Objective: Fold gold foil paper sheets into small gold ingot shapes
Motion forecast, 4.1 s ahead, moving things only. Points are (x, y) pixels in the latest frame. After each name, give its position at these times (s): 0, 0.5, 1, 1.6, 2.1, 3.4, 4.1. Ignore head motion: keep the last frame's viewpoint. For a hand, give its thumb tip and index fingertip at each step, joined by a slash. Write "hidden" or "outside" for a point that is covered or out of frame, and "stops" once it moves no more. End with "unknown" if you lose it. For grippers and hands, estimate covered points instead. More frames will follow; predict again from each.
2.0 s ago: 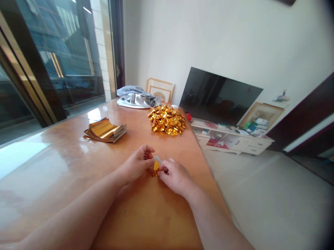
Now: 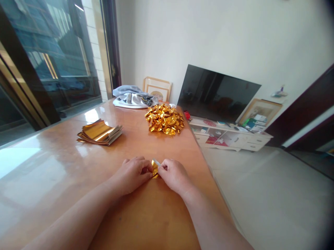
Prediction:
left hand: (150, 174)/(151, 174) (151, 174)/(154, 171) (152, 174)/(153, 172) (152, 174)/(154, 171) (152, 174)/(154, 165) (153, 164)/(152, 168) (153, 172)/(152, 169)
right hand: (161, 168)/(162, 173) (163, 170)/(163, 173) (166, 170)/(164, 171) (163, 175)/(160, 180) (163, 175)/(161, 181) (163, 175)/(159, 179) (163, 175)/(159, 178)

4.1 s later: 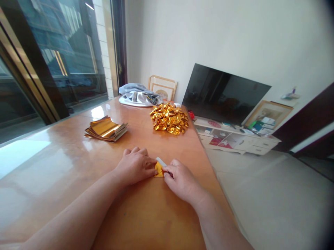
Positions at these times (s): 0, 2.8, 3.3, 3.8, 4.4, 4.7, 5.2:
folded gold foil paper: (159, 168) outside hidden hidden hidden hidden hidden

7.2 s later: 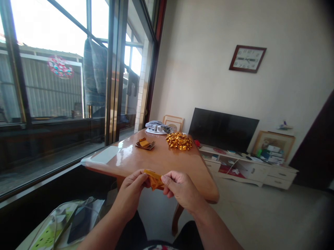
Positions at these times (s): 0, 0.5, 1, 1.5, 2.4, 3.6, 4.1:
folded gold foil paper: (155, 180) (156, 180) (157, 179) (159, 180) (162, 184) stops
left hand: (149, 175)/(151, 181) (155, 176)/(158, 177) (155, 172)/(159, 173) (156, 175)/(159, 176) (158, 177)/(164, 177) (156, 172)/(161, 180) (160, 174)/(161, 183)
right hand: (163, 176)/(162, 185) (163, 176)/(162, 184) (167, 176)/(164, 183) (169, 178)/(167, 184) (168, 180)/(166, 188) (170, 180)/(169, 188) (172, 177)/(171, 187)

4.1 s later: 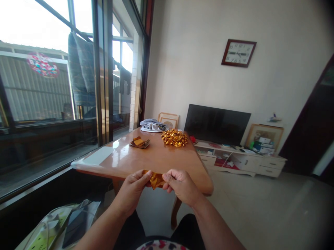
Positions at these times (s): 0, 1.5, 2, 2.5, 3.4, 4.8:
folded gold foil paper: (156, 179) (159, 187) (162, 182) (159, 181) (158, 181) (154, 183)
left hand: (152, 172)/(154, 180) (156, 177)/(154, 185) (152, 173)/(152, 175) (155, 176)/(155, 176) (155, 175)/(156, 176) (156, 181)/(154, 184)
right hand: (165, 174)/(164, 184) (160, 180)/(161, 185) (164, 176)/(164, 181) (161, 176)/(161, 182) (161, 176)/(161, 182) (158, 179)/(154, 181)

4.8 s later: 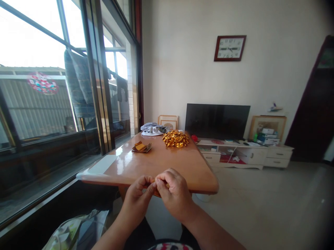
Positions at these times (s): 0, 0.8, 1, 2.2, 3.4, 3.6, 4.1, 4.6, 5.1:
folded gold foil paper: (157, 187) (152, 193) (146, 186) (144, 180) (147, 192) (147, 194) (145, 189) (147, 182) (147, 187)
left hand: (159, 184)/(157, 187) (151, 185)/(150, 191) (140, 178)/(139, 186) (134, 179)/(136, 184) (148, 186)/(150, 185) (149, 186)/(150, 189) (144, 181)/(144, 184) (148, 183)/(147, 182) (149, 184)/(148, 184)
right hand: (160, 182)/(157, 185) (151, 179)/(150, 184) (151, 170)/(148, 178) (156, 170)/(155, 181) (145, 194)/(147, 198) (147, 195)/(149, 200) (149, 185)/(153, 189) (151, 185)/(147, 183) (151, 182)/(149, 180)

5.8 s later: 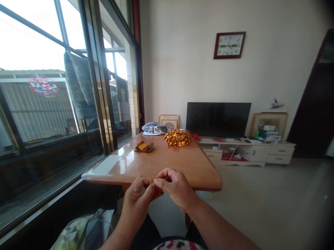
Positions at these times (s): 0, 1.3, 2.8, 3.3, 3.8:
folded gold foil paper: (157, 188) (159, 195) (158, 189) (160, 182) (163, 185)
left hand: (158, 184)/(156, 188) (161, 185)/(158, 193) (157, 183)/(157, 188) (154, 185)/(157, 182) (158, 186)/(162, 184)
right hand: (157, 182)/(158, 181) (161, 178)/(163, 185) (162, 179)/(160, 179) (167, 171)/(163, 186) (166, 182)/(166, 189)

